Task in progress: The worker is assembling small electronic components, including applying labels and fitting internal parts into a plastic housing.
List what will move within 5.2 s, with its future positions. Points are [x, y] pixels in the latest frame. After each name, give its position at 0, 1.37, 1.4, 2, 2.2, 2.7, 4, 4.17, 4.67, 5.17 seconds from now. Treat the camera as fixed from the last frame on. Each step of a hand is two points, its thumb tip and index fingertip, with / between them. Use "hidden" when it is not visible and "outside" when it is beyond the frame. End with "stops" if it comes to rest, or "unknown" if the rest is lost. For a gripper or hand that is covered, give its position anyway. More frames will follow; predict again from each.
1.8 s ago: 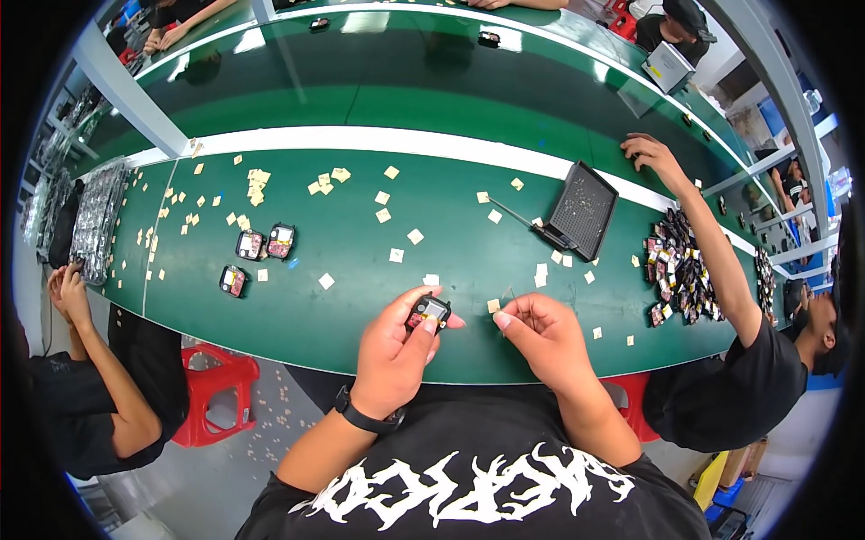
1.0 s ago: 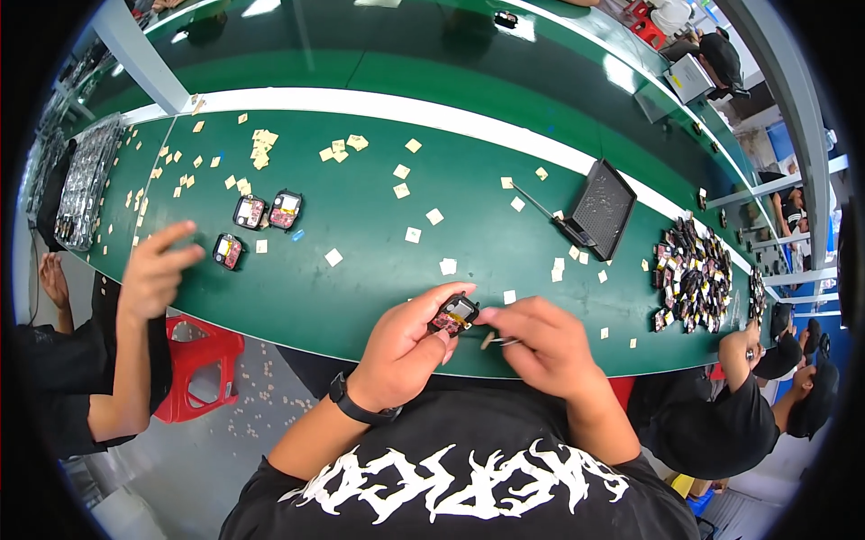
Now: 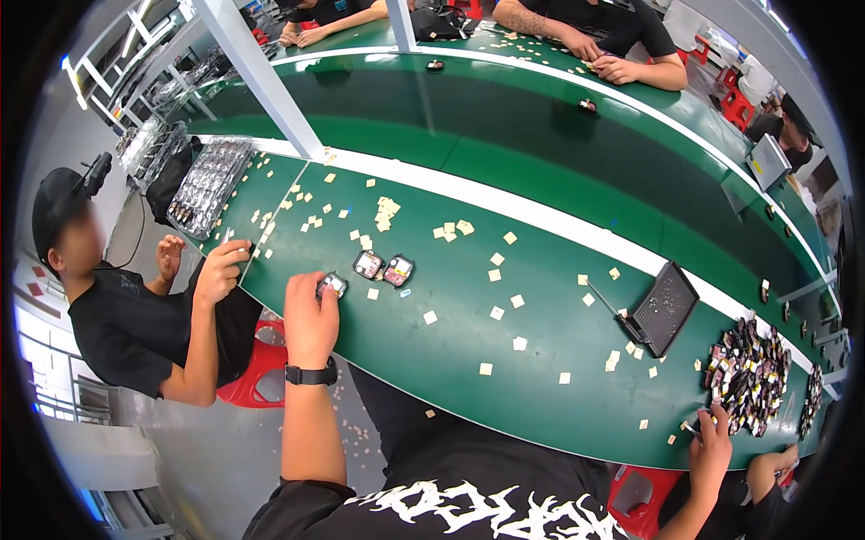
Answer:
metal tweezers: [691, 429] [589, 420] [592, 424] [569, 418] [570, 415] [563, 412] [568, 412] [562, 416] [564, 403] [570, 391]
black plastic housing with circuit board: hidden [534, 407] [535, 406] [536, 395] [531, 388] [532, 391] [521, 394] stops
left hand: [325, 288]/[319, 277] [533, 416]/[551, 390] [531, 416]/[552, 390] [523, 397]/[555, 376] [524, 398]/[539, 380] [529, 401]/[550, 373] [509, 400]/[533, 388] [513, 401]/[534, 389] [522, 406]/[539, 381] [523, 402]/[545, 381]
right hand: [702, 442]/[704, 414] [572, 418]/[590, 436] [571, 417]/[590, 437] [566, 425]/[573, 414] [565, 420]/[573, 409] [562, 414]/[565, 406] [536, 412]/[538, 403] [534, 410]/[536, 399] [534, 399]/[540, 394] [539, 394]/[546, 376]

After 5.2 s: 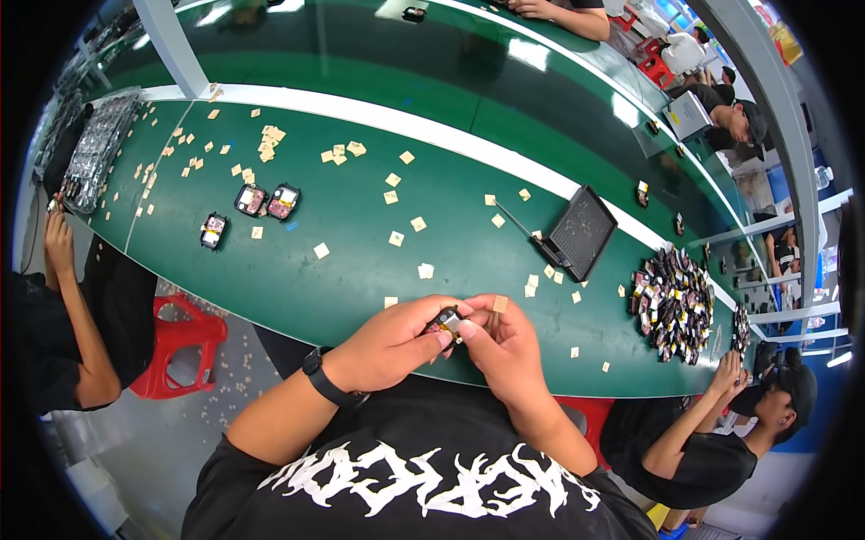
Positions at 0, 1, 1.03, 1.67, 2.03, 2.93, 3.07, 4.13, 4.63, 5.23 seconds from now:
metal tweezers: [496, 321] [463, 361] [462, 361] [644, 315] [632, 323] [587, 351] [577, 357] [485, 337] [462, 336] [477, 336]
black plastic housing with circuit board: [445, 324] [442, 319] [441, 318] [435, 311] [427, 318] [197, 233] [206, 230] stops
black plastic housing with circuit board: hidden hidden hidden hidden [642, 300] [584, 310] [552, 324] [444, 319] [447, 327] [440, 331]
left hand: [445, 339]/[466, 313] [439, 333]/[464, 299] [440, 334]/[465, 300] [426, 336]/[450, 283] [410, 339]/[441, 285] [197, 232]/[183, 214] [234, 242]/[200, 205] [444, 332]/[454, 289] [439, 345]/[465, 295] [435, 347]/[446, 278]
right hand: [461, 328]/[465, 308] [450, 358]/[449, 316] [449, 358]/[448, 316] [633, 310]/[646, 295] [636, 300]/[649, 286] [576, 330]/[600, 306] [541, 347]/[570, 317] [473, 349]/[475, 332] [461, 343]/[471, 340] [453, 341]/[466, 338]

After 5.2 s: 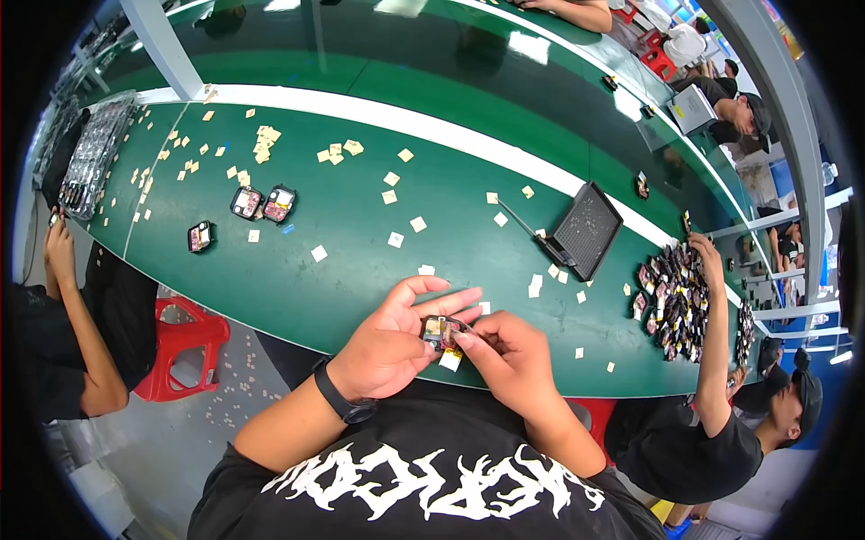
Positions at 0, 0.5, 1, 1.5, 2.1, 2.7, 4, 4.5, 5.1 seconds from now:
metal tweezers: [480, 337] [509, 319] [501, 326] [499, 331] [486, 335] [467, 353] [511, 341] [507, 351] [513, 341]
black plastic housing with circuit board: [442, 333] [455, 319] [450, 309] [452, 316] [452, 324] [464, 326] stops
left hand: [436, 350]/[447, 279] [444, 353]/[454, 272] [455, 336]/[454, 271] [457, 342]/[453, 273] [449, 346]/[461, 291] [431, 373]/[474, 291] [464, 343]/[480, 324] [462, 344]/[478, 326] [461, 348]/[477, 319]
right hand: [455, 343]/[468, 339] [473, 319]/[467, 316] [502, 328]/[497, 323] [497, 336]/[507, 333] [477, 337]/[489, 330] [463, 355]/[451, 333] [481, 341]/[484, 332] [479, 351]/[488, 340] [476, 342]/[471, 338]

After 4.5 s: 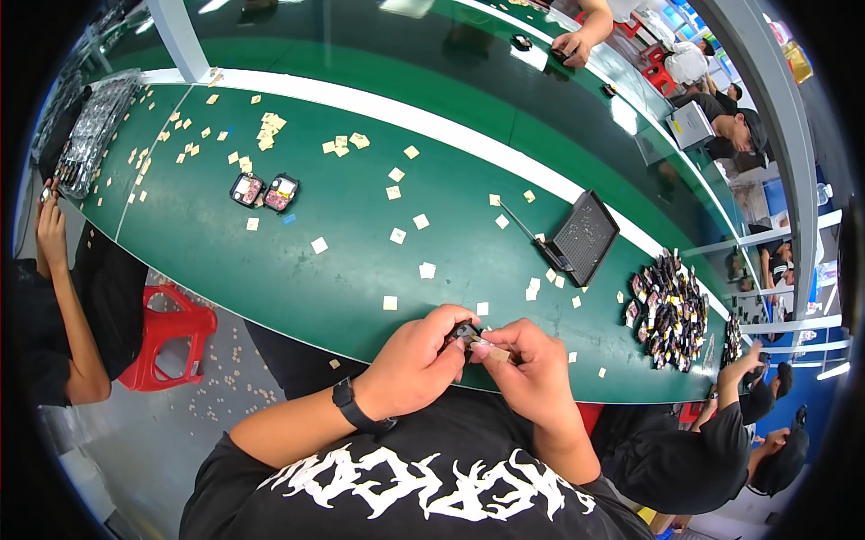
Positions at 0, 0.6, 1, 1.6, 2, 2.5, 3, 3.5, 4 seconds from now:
metal tweezers: [503, 352] [510, 343] [511, 324] [511, 324] hidden hidden hidden hidden [514, 344]
black plastic housing with circuit board: [464, 335] [463, 332] [461, 332] [448, 333] [438, 334] [318, 272] [270, 240] [228, 210] [228, 210]
black plastic housing with circuit board: hidden hidden hidden hidden hidden hidden hidden [519, 322] [450, 324]
left hand: [458, 345]/[475, 327] [458, 349]/[475, 320] [450, 350]/[470, 326] [449, 334]/[462, 322] [436, 334]/[446, 323] [331, 265]/[333, 271] [228, 199]/[222, 206] [454, 359]/[451, 277] [451, 321]/[468, 296]
right hand: [476, 352]/[484, 342] [473, 343]/[468, 339] [470, 328]/[481, 331] [484, 327]/[482, 317] [610, 325]/[623, 315] [629, 291]/[641, 274] [621, 297]/[629, 272] [510, 333]/[517, 303] [497, 339]/[511, 352]

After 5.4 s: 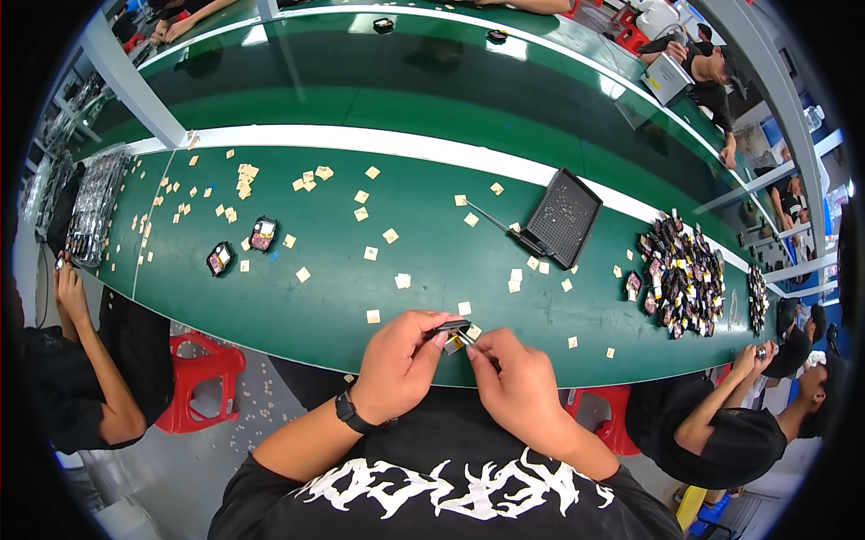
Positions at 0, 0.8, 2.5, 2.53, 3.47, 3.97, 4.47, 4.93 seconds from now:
metal tweezers: [478, 351] [466, 338] [484, 311] [484, 311] [531, 320] [602, 319] [648, 318] [655, 315]
black plastic housing with circuit board: [450, 331] [428, 322] [434, 330] [434, 330] [415, 326] [222, 245] stops
left hand: [436, 340]/[444, 320] [436, 329]/[433, 312] [435, 342]/[443, 322] [435, 342]/[444, 322] [390, 330]/[393, 310] [220, 264]/[217, 251] [242, 251]/[230, 250] [330, 263]/[322, 255]
right hand: [475, 355]/[485, 351] [463, 343]/[461, 321] [450, 331]/[467, 323] [449, 332]/[466, 323] [517, 326]/[520, 316] [640, 328]/[648, 317] [645, 325]/[655, 313] [648, 321]/[655, 313]

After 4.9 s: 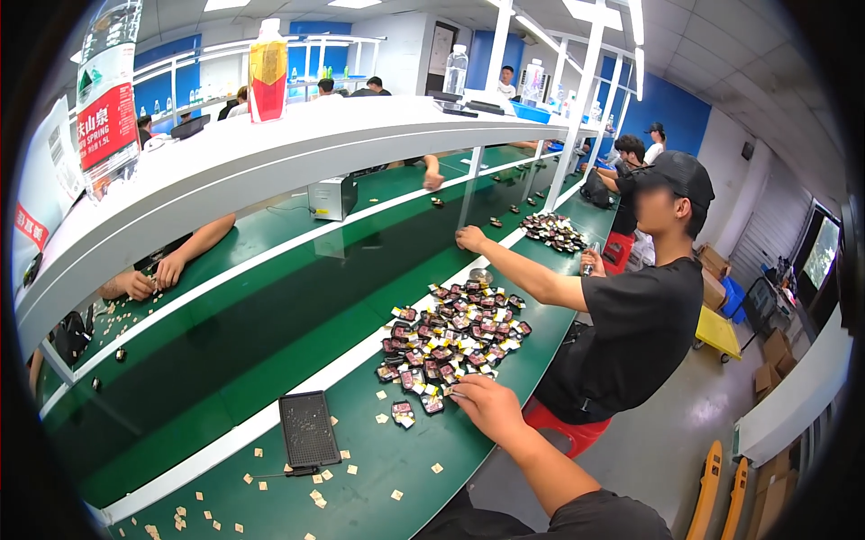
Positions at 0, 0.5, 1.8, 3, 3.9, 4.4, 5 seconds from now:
metal tweezers: [456, 393] hidden outside outside [336, 539] hidden hidden
left hand: outside outside/[305, 531] outside/[299, 536] outside/[303, 536] outside/[308, 539] outside outside
right hand: [455, 403]/[453, 392] outside outside/[337, 538] outside outside outside outside

